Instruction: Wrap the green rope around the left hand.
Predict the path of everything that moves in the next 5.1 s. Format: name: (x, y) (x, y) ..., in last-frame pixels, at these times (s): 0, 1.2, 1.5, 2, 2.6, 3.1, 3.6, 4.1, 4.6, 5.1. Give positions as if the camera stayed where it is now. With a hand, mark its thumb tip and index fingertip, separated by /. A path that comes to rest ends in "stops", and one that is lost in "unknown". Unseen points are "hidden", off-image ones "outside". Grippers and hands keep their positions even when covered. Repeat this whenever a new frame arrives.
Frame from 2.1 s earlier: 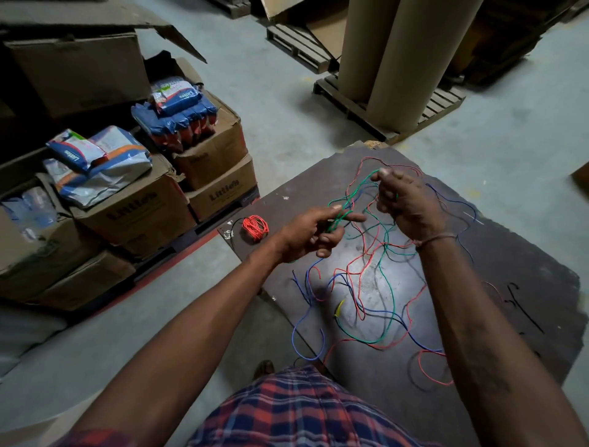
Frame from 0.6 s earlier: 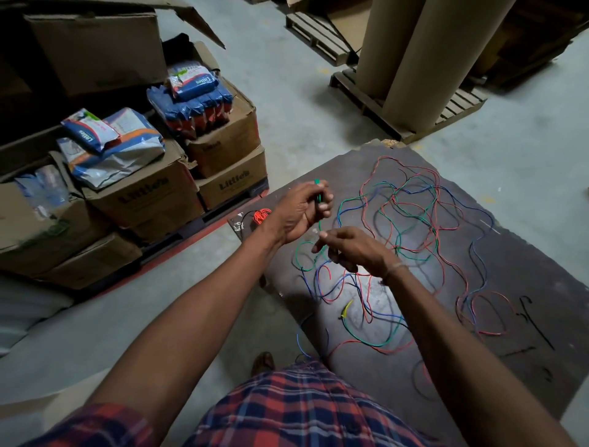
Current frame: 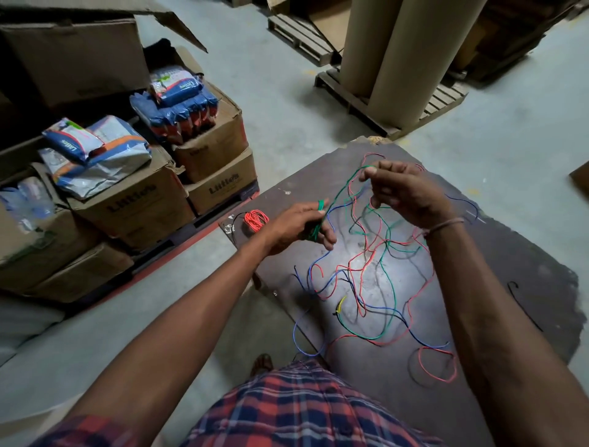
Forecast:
green rope: (318, 224) (315, 229) (330, 221) (310, 205) (337, 234) (330, 210) (316, 202) (340, 213) (336, 209) (346, 226)
left hand: (323, 213)/(332, 213) (322, 205)/(330, 240) (323, 194)/(350, 218) (295, 173)/(325, 198) (345, 218)/(355, 233) (332, 196)/(352, 213) (326, 199)/(323, 224) (343, 201)/(370, 221) (340, 186)/(348, 214) (352, 209)/(360, 238)
right hand: (368, 172)/(361, 180) (358, 199)/(355, 212) (349, 195)/(350, 205) (320, 266)/(321, 276) (380, 185)/(375, 190) (330, 243)/(324, 258) (341, 249)/(342, 255) (362, 202)/(361, 213) (345, 273)/(341, 268) (399, 185)/(397, 191)

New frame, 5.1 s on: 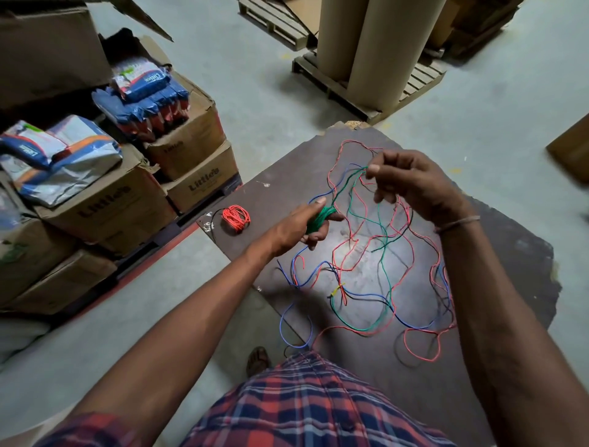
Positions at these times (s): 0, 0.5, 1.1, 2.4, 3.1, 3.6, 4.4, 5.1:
green rope: (320, 218) (312, 195) (320, 201) (323, 207) (319, 194) (324, 221) (313, 191) (325, 212)
left hand: (326, 199)/(337, 228) (303, 175)/(335, 189) (327, 204)/(327, 222) (334, 202)/(328, 220) (320, 178)/(335, 189) (330, 210)/(335, 228) (312, 173)/(335, 191) (325, 199)/(351, 213)
right hand: (370, 171)/(368, 178) (314, 241)/(314, 261) (354, 201)/(356, 210) (379, 188)/(376, 196) (314, 248)/(314, 269) (373, 182)/(370, 189) (316, 271)/(309, 270) (345, 207)/(341, 222)

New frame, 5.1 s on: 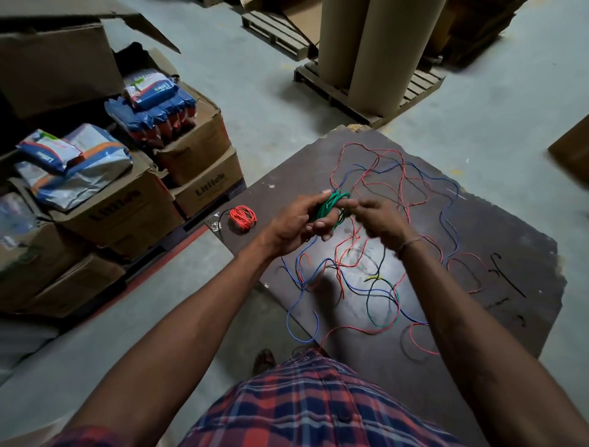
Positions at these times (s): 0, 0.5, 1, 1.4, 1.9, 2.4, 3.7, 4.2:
green rope: (329, 206) (311, 192) (326, 216) (308, 175) (303, 192) (322, 218) (328, 221) (316, 191)
left hand: (330, 191)/(355, 205) (316, 184)/(330, 207) (333, 200)/(351, 230) (294, 154)/(328, 161) (313, 189)/(325, 209) (324, 199)/(342, 223) (319, 184)/(349, 228) (287, 161)/(339, 191)
right hand: (348, 201)/(345, 216) (325, 246)/(330, 259) (360, 192)/(362, 202) (323, 218)/(332, 237) (333, 240)/(338, 236) (360, 184)/(351, 192) (347, 194)/(350, 197) (315, 241)/(305, 254)

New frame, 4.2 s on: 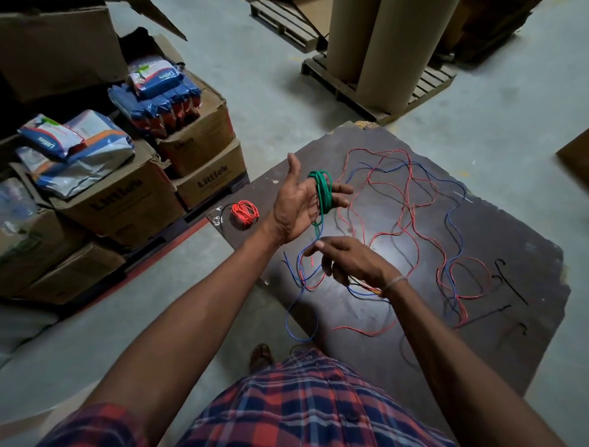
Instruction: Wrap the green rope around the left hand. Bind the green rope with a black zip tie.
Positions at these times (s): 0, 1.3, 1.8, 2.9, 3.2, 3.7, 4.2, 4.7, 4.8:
green rope: (322, 191) (328, 215) (351, 215) (419, 253) (431, 273) (446, 288) (449, 294) (431, 282) (427, 280)
black zip tie: (519, 327) (519, 327) (519, 327) (519, 327) (519, 327) (519, 327) (514, 323) (505, 299) (496, 282)
left hand: (293, 158)/(345, 191) (326, 193)/(338, 217) (352, 196)/(351, 218) (420, 234)/(414, 236) (433, 256)/(433, 258) (451, 271)/(448, 274) (453, 275)/(444, 279) (435, 263)/(430, 268) (431, 260)/(426, 264)
right hand: (318, 242)/(308, 254) (350, 218)/(347, 210) (370, 220)/(370, 211) (430, 260)/(429, 256) (446, 282)/(439, 285) (508, 339)/(501, 336) (517, 338)/(514, 343) (505, 316)/(510, 315) (497, 300)/(505, 297)

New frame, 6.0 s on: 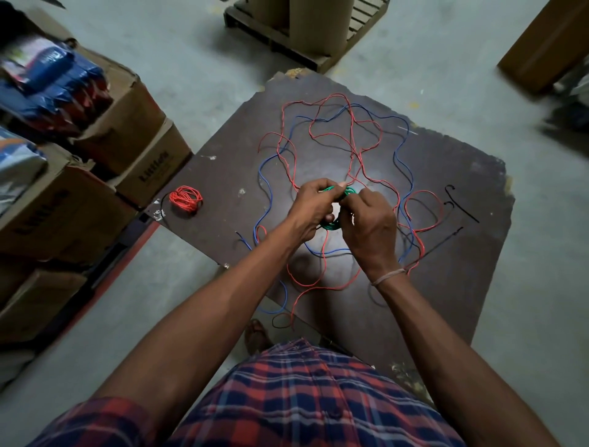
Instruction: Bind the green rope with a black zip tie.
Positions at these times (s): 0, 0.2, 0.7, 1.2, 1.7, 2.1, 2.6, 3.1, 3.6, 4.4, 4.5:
green rope: (335, 206) (336, 202) (340, 201) (343, 196) (337, 193) (331, 188) stops
black zip tie: hidden hidden (361, 181) (369, 159) (347, 171) (341, 171) (340, 174) stops
left hand: (343, 184)/(342, 194) (342, 179)/(340, 187) (338, 180)/(343, 180) (342, 177)/(343, 179) (337, 175)/(339, 174) (334, 167)/(331, 168) (332, 170)/(331, 171) (332, 172)/(330, 172) (332, 171)/(331, 171) (331, 174)/(329, 175) (333, 175)/(329, 175)
right hand: (356, 204)/(351, 207) (352, 200)/(350, 199) (357, 181)/(374, 174) (370, 162)/(391, 156) (359, 166)/(362, 158) (352, 169)/(353, 165) (346, 173)/(347, 170) (350, 175)/(349, 172) (345, 176)/(346, 176) stops

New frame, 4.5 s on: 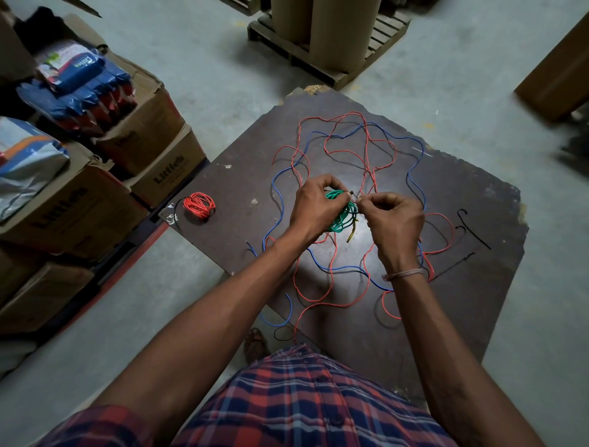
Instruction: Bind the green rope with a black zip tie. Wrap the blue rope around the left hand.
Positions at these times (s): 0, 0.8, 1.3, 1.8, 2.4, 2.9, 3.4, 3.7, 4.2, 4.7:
green rope: (342, 211) (343, 214) (335, 218) (329, 222) (319, 221) (316, 229) (244, 198) (219, 182) stops
black zip tie: (354, 198) (355, 202) (349, 205) (341, 203) (334, 190) (327, 202) (251, 168) (222, 154) (224, 163) (225, 163)
blue rope: (341, 268) (341, 268) (341, 268) (341, 268) (341, 268) (341, 268) (341, 268) (341, 268) (341, 268) (310, 265)
left hand: (347, 194)/(344, 194) (349, 198)/(349, 197) (345, 205)/(343, 203) (340, 208)/(336, 206) (321, 202)/(322, 202) (324, 211)/(320, 215) (240, 184)/(242, 182) (214, 172)/(212, 169) (199, 175)/(202, 170) (249, 218)/(240, 237)
right hand: (361, 199)/(361, 199) (358, 201)/(361, 201) (353, 204)/(355, 205) (344, 196)/(343, 199) (350, 174)/(348, 176) (337, 178)/(337, 174) (261, 165)/(266, 172) (224, 182)/(230, 180) (226, 184)/(226, 186) (274, 218)/(273, 219)

